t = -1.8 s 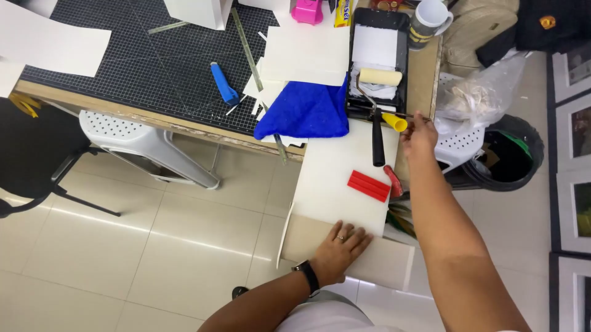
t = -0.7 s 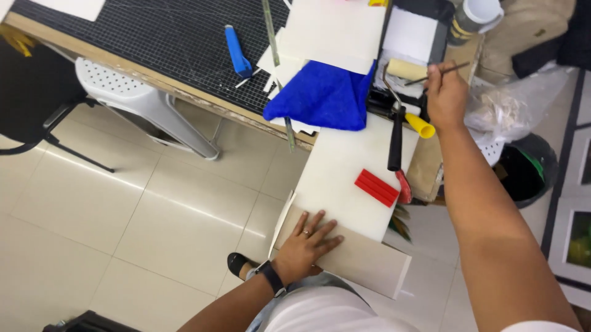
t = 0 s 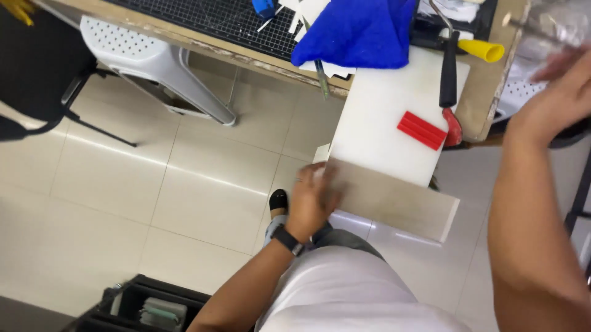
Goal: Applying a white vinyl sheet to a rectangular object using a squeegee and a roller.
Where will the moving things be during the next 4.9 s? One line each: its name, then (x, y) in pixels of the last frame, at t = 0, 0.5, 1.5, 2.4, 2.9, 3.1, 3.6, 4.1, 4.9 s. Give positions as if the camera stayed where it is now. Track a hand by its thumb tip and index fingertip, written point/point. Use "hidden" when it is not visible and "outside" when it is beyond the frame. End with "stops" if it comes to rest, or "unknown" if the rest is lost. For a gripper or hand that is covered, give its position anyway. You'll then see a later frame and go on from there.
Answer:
thin brown paintbrush: (545, 35) (354, 205) (333, 186) (328, 227) (337, 225) (340, 187) (329, 219) (367, 233) (502, 33)
left hand: (339, 191)/(336, 166) (320, 175)/(320, 168) (313, 173)/(318, 170) (314, 167)/(317, 169) (313, 168)/(317, 169) (313, 167)/(317, 169) (313, 166)/(317, 169) (312, 169)/(317, 169) (317, 178)/(319, 171)
right hand: (590, 54)/(579, 44) (351, 194)/(348, 197) (336, 174)/(333, 184) (325, 213)/(325, 221) (332, 213)/(331, 223) (338, 175)/(336, 187) (325, 209)/(325, 215) (367, 221)/(362, 225) (487, 21)/(485, 31)

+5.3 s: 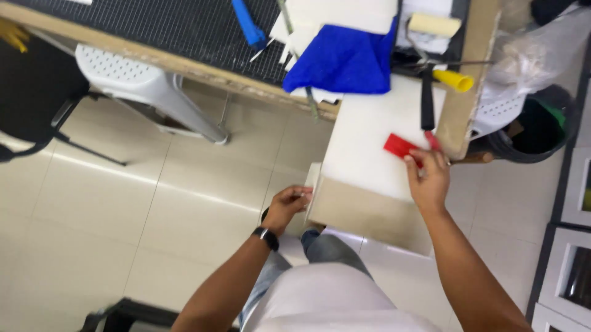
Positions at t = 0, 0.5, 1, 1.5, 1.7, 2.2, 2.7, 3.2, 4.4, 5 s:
red plastic squeegee: (404, 150) (399, 154) (320, 190) (321, 181) (314, 196) (308, 202) (310, 224) (318, 187) (314, 205) (316, 198)
left hand: (312, 197)/(312, 188) (311, 196)/(310, 191) (312, 197)/(310, 194) (312, 198)/(309, 197) (315, 203)/(307, 200) (287, 194)/(303, 192) (290, 195)/(306, 193) (289, 189)/(309, 187) (293, 185)/(311, 185) (293, 185)/(311, 183)
right hand: (407, 157)/(411, 153) (393, 157)/(404, 143) (324, 198)/(320, 183) (326, 189)/(321, 179) (322, 198)/(316, 192) (320, 204)/(317, 200) (319, 225)/(316, 221) (324, 196)/(323, 191) (324, 211)/(321, 206) (327, 204)/(323, 197)

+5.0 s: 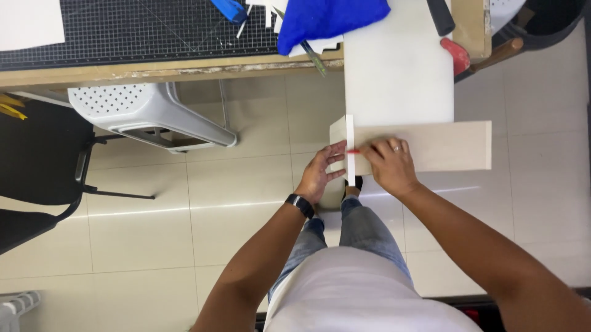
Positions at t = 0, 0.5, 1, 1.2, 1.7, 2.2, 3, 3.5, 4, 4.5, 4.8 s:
red plastic squeegee: (356, 151) (384, 92) (379, 92) stops
small paint roller with black handle: (440, 16) (440, 16) outside outside outside outside outside outside outside outside outside
left hand: (328, 147)/(344, 140) (345, 143)/(347, 138) (405, 16)/outside outside outside outside outside outside outside outside (456, 18)/outside
right hand: (367, 155)/(361, 149) (392, 84)/(390, 66) (438, 7)/outside outside outside outside outside outside outside outside outside

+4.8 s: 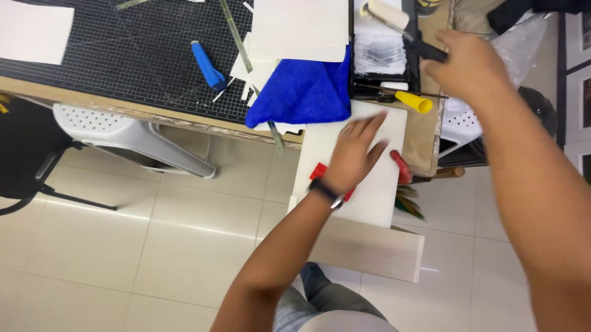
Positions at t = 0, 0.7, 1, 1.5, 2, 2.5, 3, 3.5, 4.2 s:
small paint roller with black handle: (404, 35) (393, 303) (349, 279) (384, 285) (440, 294) (440, 292) (461, 284) (464, 278) (417, 299)
beige rectangular box with white vinyl end: (358, 247) (346, 250) (348, 247) (350, 249) (349, 250) (353, 250) stops
left hand: (386, 141)/(385, 112) (292, 268)/(276, 236) (295, 261)/(276, 230) (303, 264)/(277, 229) (310, 268)/(277, 227) stops
right hand: (427, 66)/(438, 35) outside/(444, 317) (407, 304)/(387, 284) (446, 314)/(426, 293) (509, 320)/(487, 301) (505, 309)/(486, 296) (539, 312)/(514, 290) (540, 308)/(515, 278) (480, 319)/(466, 304)

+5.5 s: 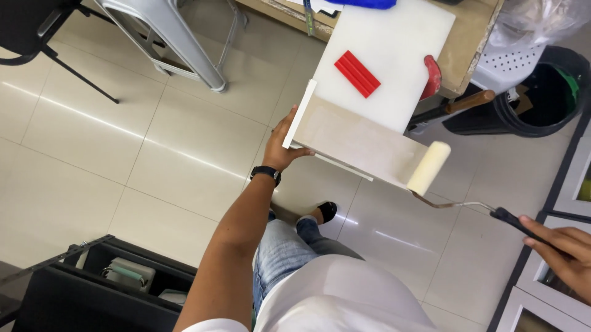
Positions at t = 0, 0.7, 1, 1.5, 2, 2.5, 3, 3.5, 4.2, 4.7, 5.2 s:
small paint roller with black handle: (459, 204) (470, 195) (444, 185) (414, 196) (305, 152) (279, 146) (285, 146) (284, 146) (293, 121) (292, 128) (295, 119)
beige rectangular box with white vinyl end: (360, 142) (362, 141) (364, 142) (361, 142) (350, 134) (344, 130) (344, 130) (346, 131) (354, 136) stops
left hand: (314, 155)/(295, 107) (315, 151)/(294, 103) (316, 148)/(292, 103) (309, 157)/(293, 105) (269, 166)/(287, 116) (262, 161)/(282, 114) (263, 157)/(283, 113) (268, 158)/(282, 113) (301, 144)/(293, 97) stops
right hand: (531, 248)/(522, 216) (543, 227)/(532, 200) (508, 210)/(498, 193) (476, 232)/(473, 206) (309, 213)/(323, 193) (259, 197)/(278, 182) (273, 203)/(291, 183) (271, 202)/(291, 180) (281, 177)/(301, 158) (283, 181)/(304, 163) (285, 172)/(306, 155)

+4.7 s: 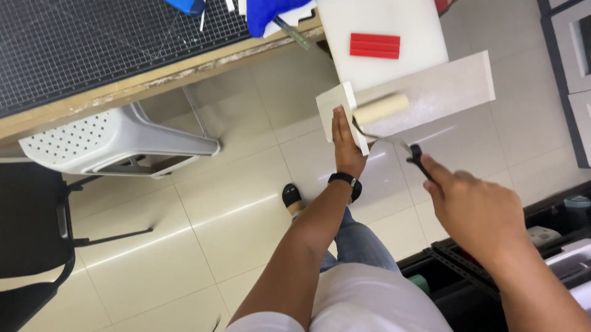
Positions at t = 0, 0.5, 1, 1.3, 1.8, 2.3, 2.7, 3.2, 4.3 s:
small paint roller with black handle: (389, 139) (389, 130) (387, 116) (424, 157) (427, 132) (489, 110) (510, 93) (552, 75) outside
left hand: (373, 138)/(339, 110) (372, 137)/(341, 109) (372, 136)/(341, 108) (367, 139)/(341, 107) (370, 143)/(341, 113) (383, 138)/(342, 113) (383, 135)/(344, 111) (372, 137)/(341, 110) (384, 158)/(329, 131)
right hand: (431, 188)/(428, 159) (429, 180)/(426, 152) (425, 167)/(424, 138) (488, 207)/(474, 171) (514, 125)/(480, 121) (579, 95)/(550, 84) outside/(587, 62) outside outside

